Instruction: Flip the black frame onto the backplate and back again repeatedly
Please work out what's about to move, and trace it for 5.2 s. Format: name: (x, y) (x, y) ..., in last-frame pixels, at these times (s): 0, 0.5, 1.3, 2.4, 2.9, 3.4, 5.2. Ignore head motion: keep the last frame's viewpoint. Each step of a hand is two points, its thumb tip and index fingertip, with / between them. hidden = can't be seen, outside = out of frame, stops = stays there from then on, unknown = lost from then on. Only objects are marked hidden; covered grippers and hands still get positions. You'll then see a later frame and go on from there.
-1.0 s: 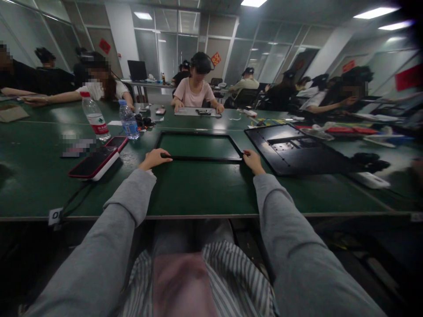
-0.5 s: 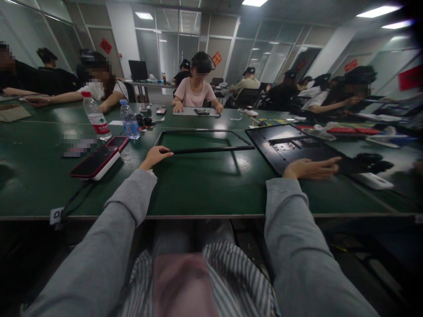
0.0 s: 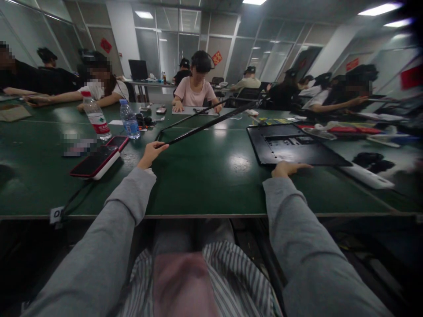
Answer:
black rectangular frame: (200, 129) (197, 115) (206, 135) (200, 139) (200, 141) (199, 144) (266, 112)
black backplate: (292, 144) (232, 139) (206, 141) (200, 141) (200, 142) (199, 145) (294, 148)
right hand: (266, 150)/(272, 143) (250, 152)/(254, 143) (246, 149)/(248, 141) (245, 153)/(245, 145) (245, 152)/(246, 146) (239, 149)/(241, 147) (267, 142)/(279, 127)

